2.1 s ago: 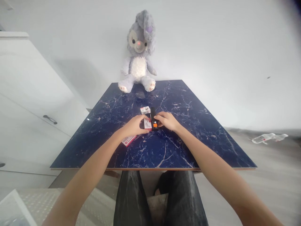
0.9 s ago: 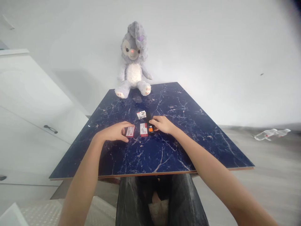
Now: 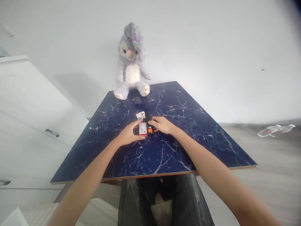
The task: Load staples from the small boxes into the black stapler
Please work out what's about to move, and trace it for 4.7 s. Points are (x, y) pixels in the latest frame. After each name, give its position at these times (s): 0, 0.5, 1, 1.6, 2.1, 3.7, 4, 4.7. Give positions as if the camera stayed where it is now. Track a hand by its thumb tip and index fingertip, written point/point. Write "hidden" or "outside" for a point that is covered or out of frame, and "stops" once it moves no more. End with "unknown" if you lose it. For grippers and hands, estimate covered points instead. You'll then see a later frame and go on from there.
black stapler with orange tip: (149, 124) (149, 123) (149, 123) (149, 125) (165, 109) (186, 102) (185, 106) (185, 106)
red and white staple box: (144, 135) (144, 135) (144, 135) (144, 135) (165, 119) (180, 111) stops
red and white staple box: (143, 128) (143, 128) (143, 128) (143, 128) (161, 114) (179, 105) stops
small white box with black print: (141, 116) (141, 115) (142, 117) (143, 120) (158, 108) (176, 100) stops
left hand: (145, 137)/(143, 119) (139, 124)/(140, 116) (139, 116)/(141, 116) (139, 141)/(140, 114) (162, 124)/(156, 102) (179, 109)/(174, 114) (150, 109)/(145, 116) (140, 113)/(136, 120)
right hand: (149, 122)/(153, 126) (149, 122)/(153, 126) (149, 122)/(153, 126) (149, 122)/(153, 126) (168, 108)/(167, 113) (195, 98)/(190, 103) unknown

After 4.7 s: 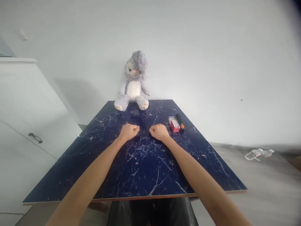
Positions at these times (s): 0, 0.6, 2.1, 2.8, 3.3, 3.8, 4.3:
black stapler with orange tip: (180, 123) (180, 123) (180, 123) (180, 123) (174, 119) (132, 124) (124, 128)
red and white staple box: (175, 129) (175, 129) (175, 129) (172, 129) (169, 129) (127, 136) (119, 135)
red and white staple box: (175, 124) (175, 124) (175, 124) (171, 124) (169, 124) (127, 130) (119, 130)
small white box with black print: (172, 119) (172, 119) (172, 119) (168, 119) (166, 119) (129, 123) (123, 123)
left hand: (139, 127)/(134, 133) (141, 134)/(139, 138) (142, 134)/(139, 139) (137, 131)/(133, 136) (123, 130)/(117, 134) (114, 122)/(113, 129) (120, 133)/(118, 121)
right hand: (152, 129)/(154, 133) (146, 136)/(150, 140) (147, 135)/(146, 137) (167, 119)/(168, 113) (172, 120)/(174, 123) (131, 126)/(136, 127) (131, 130)/(130, 122)

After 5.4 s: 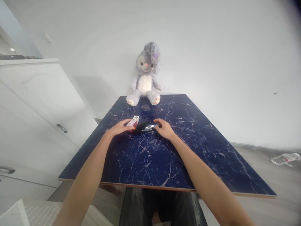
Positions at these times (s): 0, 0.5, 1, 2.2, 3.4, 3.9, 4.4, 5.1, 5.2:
red and white staple box: (132, 128) (132, 126) (132, 126) (146, 123) (145, 125) (146, 125) (148, 125) stops
red and white staple box: (131, 123) (126, 118) hidden (125, 123) stops
left hand: (133, 127)/(134, 120) (127, 118)/(126, 114) (128, 121)/(128, 122) (143, 128)/(147, 118) (143, 125)/(144, 121) (143, 124)/(144, 121) (145, 126)/(146, 121) (147, 127)/(149, 122) (148, 129)/(150, 124)
right hand: (156, 127)/(154, 122) (160, 128)/(154, 127) (159, 122)/(157, 120) (155, 121)/(152, 122) (155, 121)/(153, 120) (154, 122)/(155, 120) (155, 120)/(154, 119) (155, 122)/(153, 120) (155, 123)/(152, 121)

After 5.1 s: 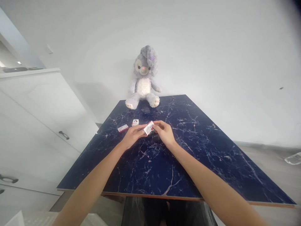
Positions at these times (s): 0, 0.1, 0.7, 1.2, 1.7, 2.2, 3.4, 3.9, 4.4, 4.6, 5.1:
black stapler with orange tip: (150, 131) (150, 131) (150, 131) (144, 131) stops
red and white staple box: (149, 128) (149, 129) (144, 128) (126, 129) (131, 131) (131, 130) (130, 130) (132, 130) (131, 131) stops
left hand: (145, 131)/(148, 126) (146, 133)/(149, 127) (145, 132)/(144, 122) (124, 120)/(125, 117) (129, 128)/(133, 128) (128, 128)/(133, 125) (126, 127)/(128, 124) (127, 130)/(132, 126) (135, 132)/(138, 127) (139, 136)/(140, 124) (129, 124)/(129, 116)
right hand: (154, 125)/(152, 123) (154, 126)/(151, 123) (151, 128)/(148, 125) (157, 130)/(157, 124) (151, 133)/(150, 125) (151, 134)/(149, 126) (152, 134)/(151, 127) (152, 135)/(150, 124) (155, 132)/(152, 126) (157, 130)/(156, 125) (153, 135)/(152, 123)

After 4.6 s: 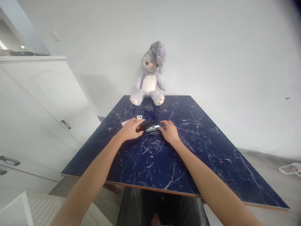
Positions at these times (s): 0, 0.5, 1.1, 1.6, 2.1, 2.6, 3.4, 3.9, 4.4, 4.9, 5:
black stapler with orange tip: (149, 127) (149, 126) (148, 126) (149, 126) (147, 124) (143, 122) (142, 122) (138, 121) stops
red and white staple box: (125, 122) (128, 122) (131, 121) (129, 121) (127, 121) (129, 121) (132, 120) (127, 120) stops
left hand: (143, 130)/(145, 119) (134, 118)/(135, 110) (134, 121)/(135, 121) (137, 121)/(139, 120) (144, 130)/(144, 125) (136, 117)/(137, 115) (130, 119)/(131, 120) (126, 119)/(126, 117) (128, 119)/(128, 118) (122, 115)/(120, 123) (121, 115)/(120, 123)
right hand: (161, 127)/(160, 122) (156, 131)/(156, 120) (156, 131)/(156, 120) (157, 130)/(157, 120) (155, 132)/(155, 119) (153, 133)/(150, 124) (137, 131)/(148, 111) (137, 131)/(143, 113) (147, 138)/(146, 139) (164, 125)/(169, 129) (167, 126)/(173, 128)

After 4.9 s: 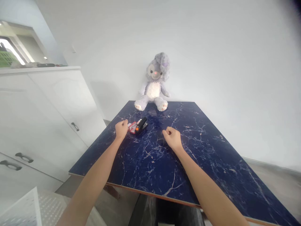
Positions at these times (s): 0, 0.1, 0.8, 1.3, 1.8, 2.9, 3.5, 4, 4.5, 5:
black stapler with orange tip: (142, 126) (142, 126) (142, 126) (142, 126) (143, 125) (152, 134) (153, 134) (158, 134) stops
left hand: (126, 120)/(124, 127) (126, 120)/(124, 127) (124, 122)/(123, 130) (131, 126)/(132, 126) (141, 132)/(141, 123) (133, 124)/(134, 122) (144, 131)/(146, 130) (131, 125)/(131, 124) (127, 122)/(125, 120) (140, 130)/(136, 127)
right hand: (166, 131)/(171, 135) (169, 132)/(175, 135) (170, 136)/(174, 138) (168, 137)/(173, 138) (160, 139)/(165, 141) (161, 137)/(159, 130) (161, 138)/(159, 130) (175, 138)/(171, 133) (172, 140)/(168, 135) (172, 139)/(169, 135)

